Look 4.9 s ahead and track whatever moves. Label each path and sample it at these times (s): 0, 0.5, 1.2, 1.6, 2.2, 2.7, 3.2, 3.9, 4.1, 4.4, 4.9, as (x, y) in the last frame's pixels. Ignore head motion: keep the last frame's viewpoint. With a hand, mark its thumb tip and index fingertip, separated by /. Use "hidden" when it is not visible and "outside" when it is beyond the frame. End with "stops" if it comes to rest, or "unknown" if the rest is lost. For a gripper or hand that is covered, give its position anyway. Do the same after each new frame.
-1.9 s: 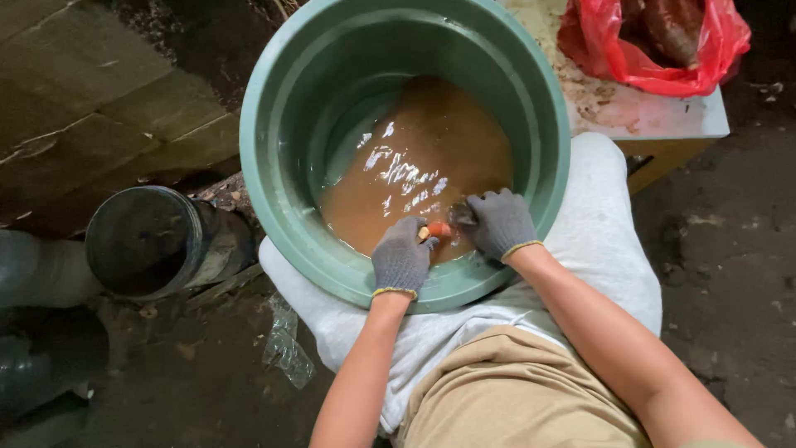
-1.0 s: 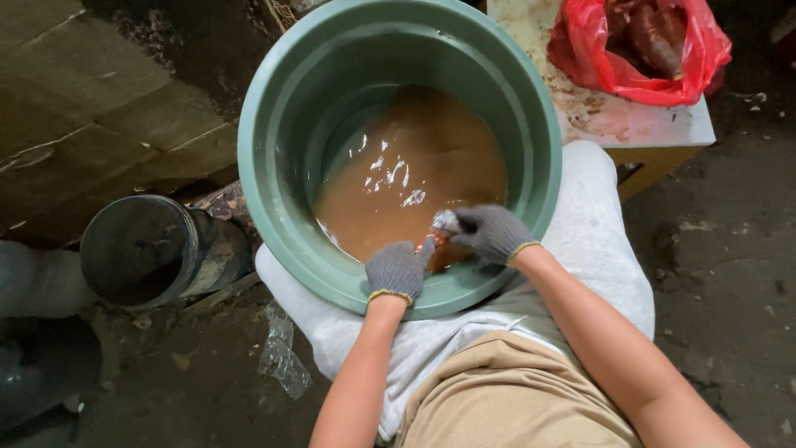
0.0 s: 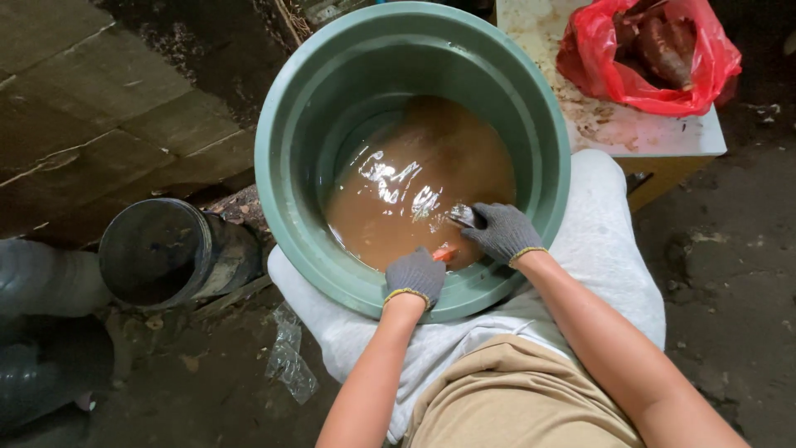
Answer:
reddish sweet potato: (442, 254) (457, 243) (438, 216) (443, 216) (446, 212) (446, 215) (452, 210) (436, 211) (432, 220) (415, 218) (446, 200)
small scrubbing brush: (465, 218) (477, 193) (453, 211) (475, 186) (478, 184) (480, 182) (488, 173) (453, 211) (449, 211) (448, 226) (470, 194)
left hand: (431, 263)/(421, 259) (457, 258)/(431, 264) (431, 232)/(445, 250) (432, 230)/(446, 248) (447, 243)/(438, 253) (449, 242)/(440, 251) (443, 239)/(443, 248) (429, 235)/(441, 247) (429, 233)/(442, 246) (438, 241)/(432, 254) (465, 251)/(456, 247)
right hand: (464, 230)/(472, 215) (468, 204)/(485, 184) (446, 231)/(454, 201) (468, 198)/(483, 180) (470, 192)/(484, 173) (475, 190)/(486, 172) (488, 180)/(497, 169) (458, 228)/(457, 203) (450, 223)/(456, 201) (450, 238)/(450, 214) (467, 198)/(469, 190)

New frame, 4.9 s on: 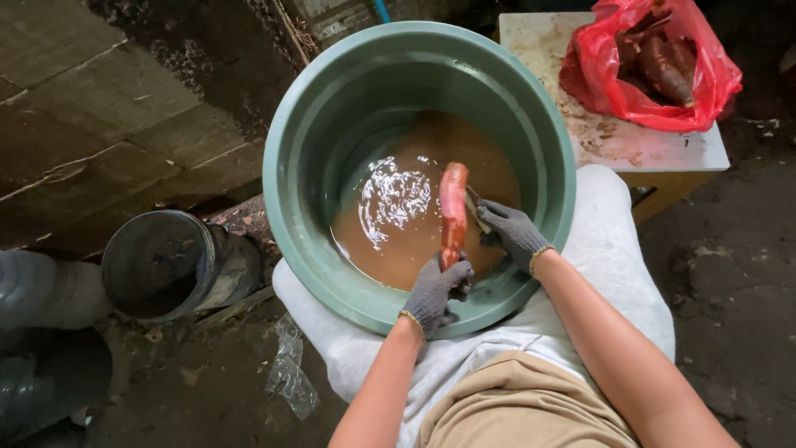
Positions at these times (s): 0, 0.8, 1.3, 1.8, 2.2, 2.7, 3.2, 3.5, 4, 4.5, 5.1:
reddish sweet potato: (453, 214) (442, 213) (435, 217) (436, 210) (436, 212) (464, 218) (450, 231) (436, 217) (434, 214) (436, 212) (438, 220)
small scrubbing brush: (476, 208) (484, 186) (459, 175) (457, 141) (454, 152) (473, 136) (433, 160) (463, 171) (469, 196) (442, 225) (455, 172)
left hand: (473, 265)/(463, 261) (444, 258)/(439, 273) (440, 257)/(441, 268) (446, 260)/(433, 274) (443, 260)/(429, 276) (457, 263)/(447, 267) (464, 269)/(451, 256) (443, 259)/(440, 249) (448, 245)/(422, 236) (447, 256)/(423, 241) (450, 253)/(424, 242)
right hand: (473, 211)/(475, 204) (487, 205)/(494, 182) (463, 194)/(470, 164) (471, 156)/(473, 123) (456, 162)/(471, 173) (477, 149)/(468, 144) (442, 171)/(428, 151) (470, 176)/(473, 167) (467, 203)/(481, 188) (450, 237)/(443, 208) (471, 193)/(478, 173)

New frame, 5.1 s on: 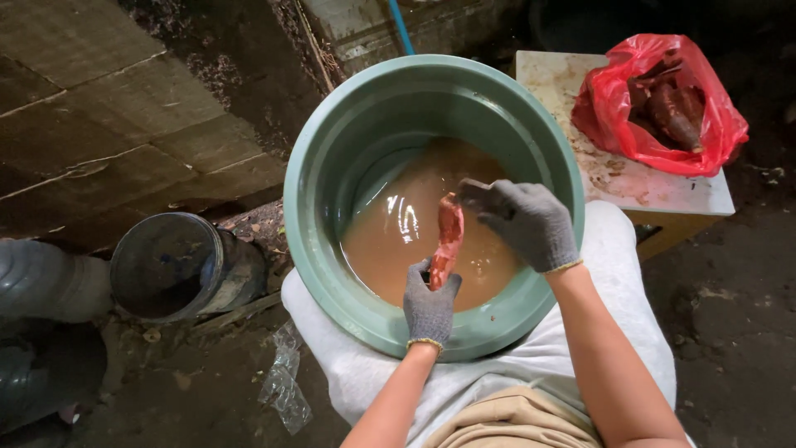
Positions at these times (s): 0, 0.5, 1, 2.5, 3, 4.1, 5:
reddish sweet potato: (449, 243) (452, 243) (467, 245) (437, 233) (443, 238) (440, 222) (442, 235)
small scrubbing brush: (470, 198) (465, 210) (484, 231) (464, 223) (475, 219) (473, 202) (470, 217)
left hand: (459, 276)/(433, 263) (460, 275)/(442, 268) (471, 282)/(458, 273) (431, 218)/(431, 218) (419, 218)/(417, 214) (410, 203)/(404, 207) (427, 216)/(418, 214)
right hand: (484, 219)/(492, 201) (472, 231)/(478, 202) (490, 229)/(481, 231) (460, 239)/(463, 245) (480, 229)/(487, 224) (471, 219)/(481, 202) (468, 224)/(477, 222)

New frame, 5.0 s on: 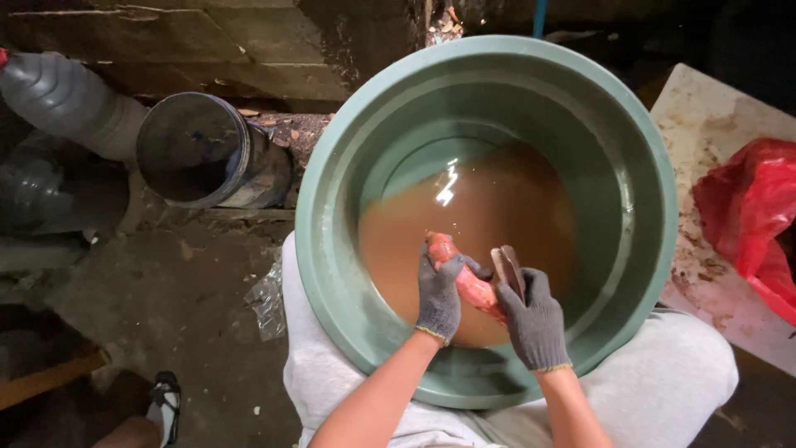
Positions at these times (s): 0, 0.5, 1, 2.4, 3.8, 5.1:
reddish sweet potato: (468, 281) (474, 264) (477, 263) (485, 264) (495, 271) (519, 234)
small scrubbing brush: (509, 273) (529, 269) (535, 264) (545, 256) (539, 260) (562, 238)
left hand: (460, 258)/(451, 245) (500, 265)/(466, 241) (503, 271)/(469, 245) (496, 250)/(484, 236) (496, 274)/(471, 258) (489, 266)/(483, 215)
right hand: (502, 283)/(514, 279) (509, 281)/(550, 274) (514, 276)/(557, 268) (525, 265)/(567, 260) (530, 258)/(543, 261) (552, 243)/(557, 250)

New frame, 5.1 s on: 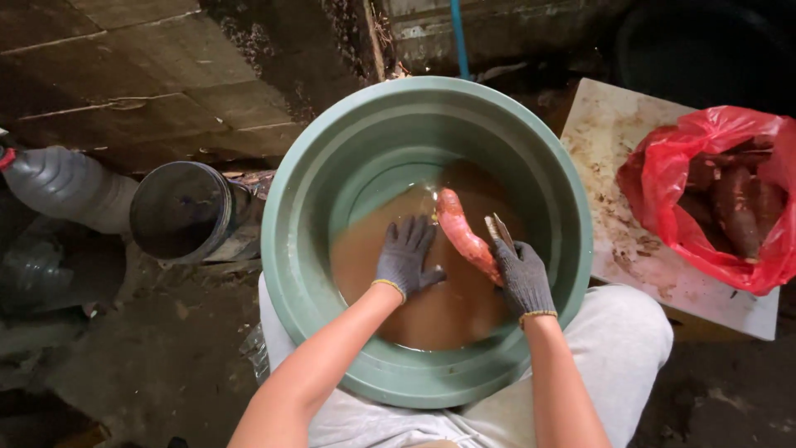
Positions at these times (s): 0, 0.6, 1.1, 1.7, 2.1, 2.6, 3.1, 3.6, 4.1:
reddish sweet potato: (464, 238) (469, 230) (449, 243) (435, 259) (433, 261) (433, 259) (438, 245) (412, 244) (418, 260)
small scrubbing brush: (500, 235) (506, 229) (487, 234) (480, 244) (479, 244) (476, 245) (479, 239) (448, 252) (473, 234)
left hand: (443, 270)/(433, 227) (448, 261)/(434, 229) (454, 282)/(443, 236) (442, 290)/(436, 231) (437, 294)/(436, 245) (439, 300)/(431, 262) (442, 288)/(421, 244) (432, 265)/(428, 258) (421, 278)/(414, 282)
right hand: (490, 240)/(500, 248) (496, 234)/(501, 247) (489, 242)/(498, 234) (469, 259)/(493, 240) (470, 262)/(493, 241) (469, 259)/(492, 243) (471, 248)/(494, 243) (437, 259)/(448, 261) (460, 237)/(488, 263)

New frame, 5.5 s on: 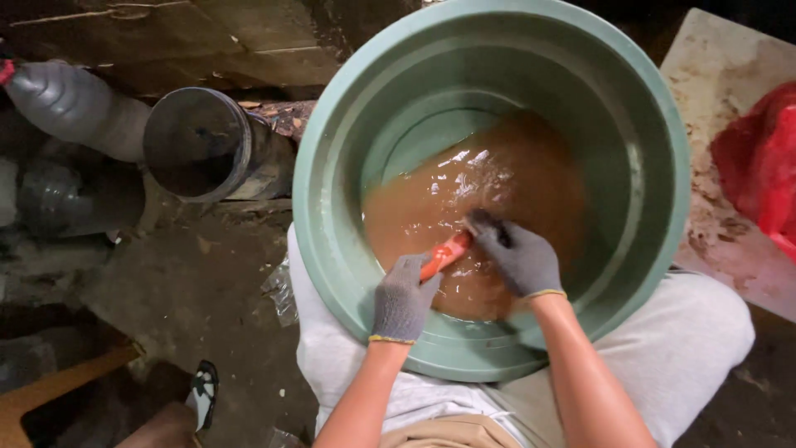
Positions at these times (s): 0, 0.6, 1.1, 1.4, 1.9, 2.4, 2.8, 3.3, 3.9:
reddish sweet potato: (446, 254) (439, 248) stops
small scrubbing brush: (485, 229) (455, 246) (454, 243) (460, 241) (453, 252) (454, 246) (458, 248) (457, 244) (451, 250)
left hand: (440, 274)/(430, 258) (444, 262)/(424, 245) (443, 262)/(421, 244) (447, 264)/(422, 249) (448, 268)/(424, 250) (436, 260)/(427, 244) (447, 263)/(431, 246) (437, 257)/(412, 231) (430, 257)/(425, 237)
right hand: (474, 235)/(489, 241) (451, 264)/(460, 252) (453, 259)/(467, 247) (458, 258)/(475, 245) (450, 272)/(461, 274) (454, 262)/(461, 265) (461, 261)/(472, 272) (460, 260)/(472, 262) (453, 270)/(453, 269)

